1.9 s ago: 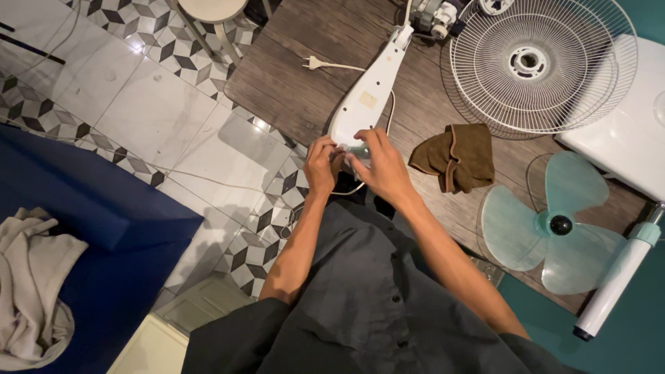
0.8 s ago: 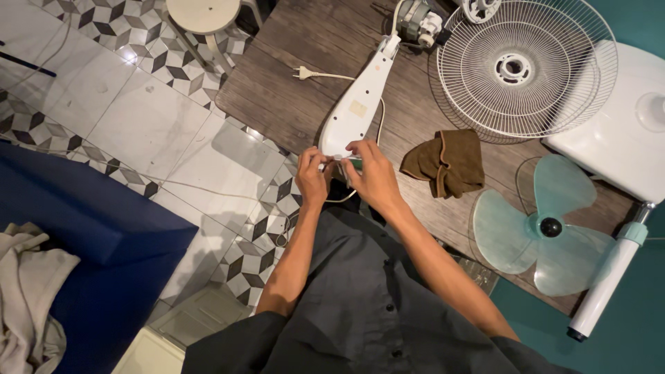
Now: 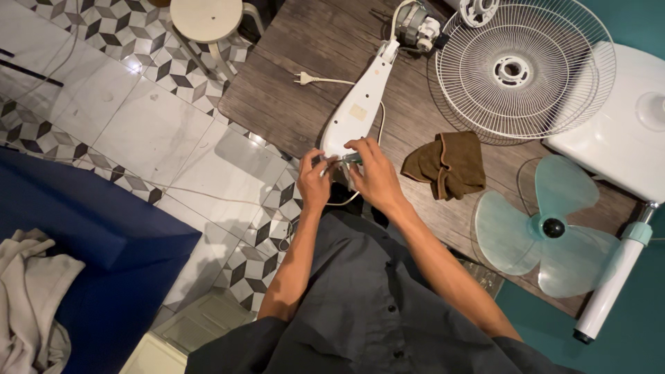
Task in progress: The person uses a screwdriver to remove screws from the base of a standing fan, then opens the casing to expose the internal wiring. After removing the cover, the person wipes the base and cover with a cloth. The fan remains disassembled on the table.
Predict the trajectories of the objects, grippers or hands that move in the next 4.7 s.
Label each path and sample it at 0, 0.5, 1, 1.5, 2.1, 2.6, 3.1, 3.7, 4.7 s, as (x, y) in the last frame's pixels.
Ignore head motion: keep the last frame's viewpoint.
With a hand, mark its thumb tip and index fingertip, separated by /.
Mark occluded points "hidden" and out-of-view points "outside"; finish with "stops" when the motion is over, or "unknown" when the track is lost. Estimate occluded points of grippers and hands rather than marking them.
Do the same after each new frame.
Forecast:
left hand: (335, 165)/(333, 157) (332, 167)/(326, 161) (333, 170)/(323, 145) (337, 168)/(326, 147) (333, 166)/(331, 160) (336, 166)/(332, 157) (336, 166)/(328, 161) (334, 169)/(324, 161) (338, 168)/(319, 143)

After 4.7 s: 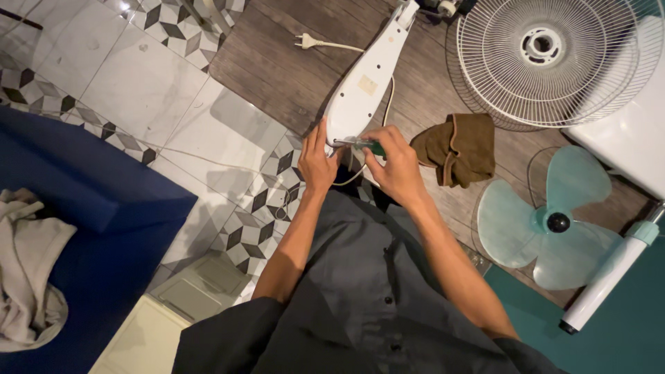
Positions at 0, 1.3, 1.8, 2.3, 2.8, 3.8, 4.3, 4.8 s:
green-handled screwdriver: (366, 144) (442, 146) (448, 147) stops
white plastic casing cover: (367, 79) (367, 79) (365, 82) (364, 82) (367, 83) (462, 88) (504, 95) (505, 99)
left hand: (343, 146)/(323, 118) (342, 139)/(322, 118) (330, 129)/(326, 125) (331, 133)/(325, 131) (334, 136)/(327, 131) (410, 140)/(428, 109) (444, 153)/(428, 101) (426, 142)/(429, 120)
right hand: (365, 149)/(367, 136) (425, 168)/(440, 147) (380, 110)/(402, 102) (345, 88)/(388, 82) (340, 87)/(395, 79) (476, 91)/(445, 73) (522, 106)/(496, 71) (519, 108)/(494, 77)

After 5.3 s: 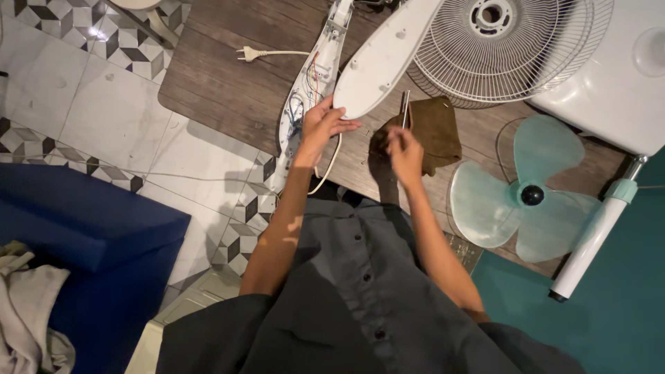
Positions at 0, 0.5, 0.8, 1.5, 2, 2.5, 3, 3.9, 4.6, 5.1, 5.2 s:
white plastic casing cover: (382, 57) (374, 69) (376, 73) (357, 82) (349, 78) (346, 80) (339, 78) (322, 75) (327, 78) (343, 85) (348, 89)
left hand: (342, 108)/(347, 92) (335, 119)/(342, 107) (336, 128)/(340, 109) (323, 141)/(320, 118) (314, 142)/(312, 119) (309, 148)/(307, 123) (308, 147)/(309, 123) (306, 139)/(298, 118) (310, 145)/(299, 123) (318, 147)/(306, 126) (323, 149)/(314, 128)
right hand: (392, 132)/(389, 128) (392, 189)/(404, 178) (390, 183)/(394, 175) (367, 163)/(362, 153) (364, 159)/(360, 156) (370, 146)/(364, 145) (382, 122)/(373, 123) (366, 126)/(369, 123) (382, 112)/(380, 107) (442, 113)/(434, 114) (449, 118)/(443, 117)

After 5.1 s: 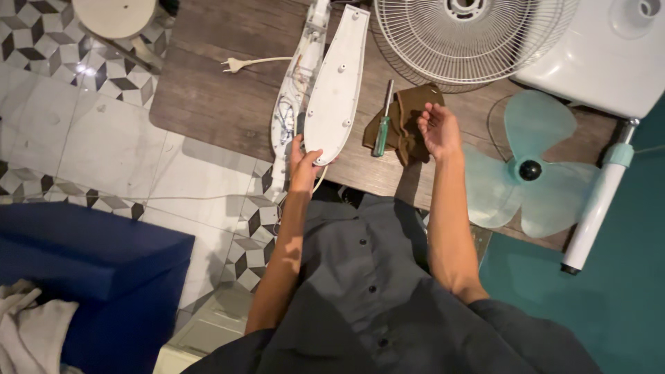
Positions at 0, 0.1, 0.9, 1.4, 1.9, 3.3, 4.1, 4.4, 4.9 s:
green-handled screwdriver: (384, 121) (384, 121) (384, 121) (384, 121) (384, 121) (384, 121) (396, 122) (471, 154) (589, 174)
white plastic casing cover: (337, 88) (342, 91) (359, 94) (344, 90) (374, 102) (354, 99) (344, 93) (357, 92) (409, 114)
small metal screws: hidden hidden hidden (454, 118) hidden (468, 110) (483, 114) stops
left hand: (319, 151)/(305, 133) (324, 153)/(314, 134) (337, 151)/(329, 134) (329, 153)/(318, 135) (348, 155)/(340, 139) (333, 155)/(325, 138) (326, 150)/(319, 132) (334, 151)/(324, 131) (373, 161)/(368, 143)
right hand: (438, 104)/(430, 106) (445, 108)/(439, 109) (437, 94)/(438, 97) (461, 116)/(455, 119) (472, 129)/(467, 114) (475, 121)/(473, 110) (396, 154)/(397, 136) (474, 189)/(477, 174) (568, 192)/(578, 185)

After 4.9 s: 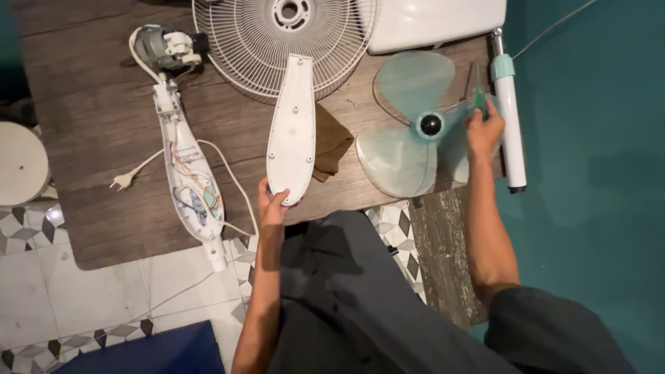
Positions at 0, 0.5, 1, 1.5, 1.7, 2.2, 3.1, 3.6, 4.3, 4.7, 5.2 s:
green-handled screwdriver: (478, 91) (460, 76) (455, 71) (461, 73) (464, 70) (463, 64) stops
white plastic casing cover: (293, 131) (292, 131) (286, 130) (283, 132) (280, 133) (271, 141) (259, 160) (252, 162) (245, 150) (246, 150) (253, 151)
brown cloth: (327, 142) (327, 142) (327, 142) (327, 142) (327, 142) (324, 115) (330, 120) (288, 126) (297, 120) (302, 112) (303, 124)
left hand: (287, 190)/(275, 176) (290, 190)/(278, 177) (285, 189)/(274, 176) (284, 191)/(272, 178) (281, 192)/(269, 178) (261, 191)/(254, 182) (239, 195)/(233, 186) (234, 189)/(229, 176) (227, 185)/(220, 167) (231, 182)/(221, 165) (236, 185)/(230, 172)
right hand: (475, 112)/(481, 101) (451, 97)/(466, 78) (443, 93)/(460, 74) (448, 84)/(455, 77) (441, 79)/(444, 71) (309, 168)/(307, 124) (348, 120)/(340, 114) (282, 139)/(275, 127) (276, 133)/(262, 115) (275, 124)/(272, 96) (282, 137)/(272, 123)

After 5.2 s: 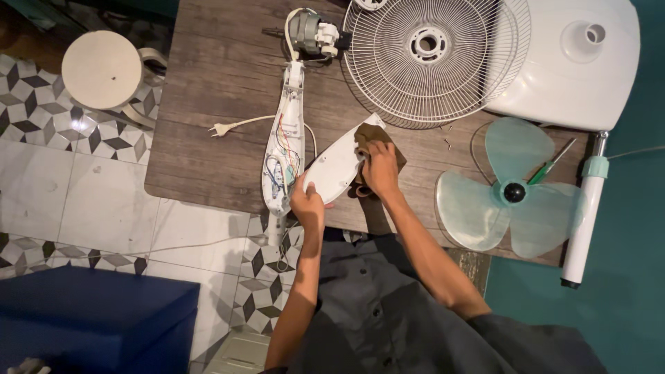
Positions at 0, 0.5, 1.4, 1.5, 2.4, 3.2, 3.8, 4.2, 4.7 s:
white plastic casing cover: (340, 161) (344, 163) (350, 154) (350, 150) (352, 155) (350, 166) (351, 168) (352, 167) (355, 159)
brown cloth: (377, 154) (377, 160) (349, 187) (348, 182) (351, 181) (401, 163) (377, 181) (358, 198) (361, 194)
left hand: (311, 184)/(311, 170) (316, 181)/(316, 167) (316, 178)/(317, 162) (316, 179)/(318, 164) (318, 177)/(322, 164) (323, 175)/(322, 164) (333, 174)/(330, 162) (325, 175)/(325, 166) (318, 174)/(327, 165)
right hand: (368, 159)/(366, 145) (374, 164)/(373, 148) (346, 202)/(331, 181) (344, 201)/(332, 176) (350, 199)/(336, 179) (429, 139)/(426, 132) (376, 163)/(377, 157) (357, 202)/(350, 180) (359, 199)/(352, 178)

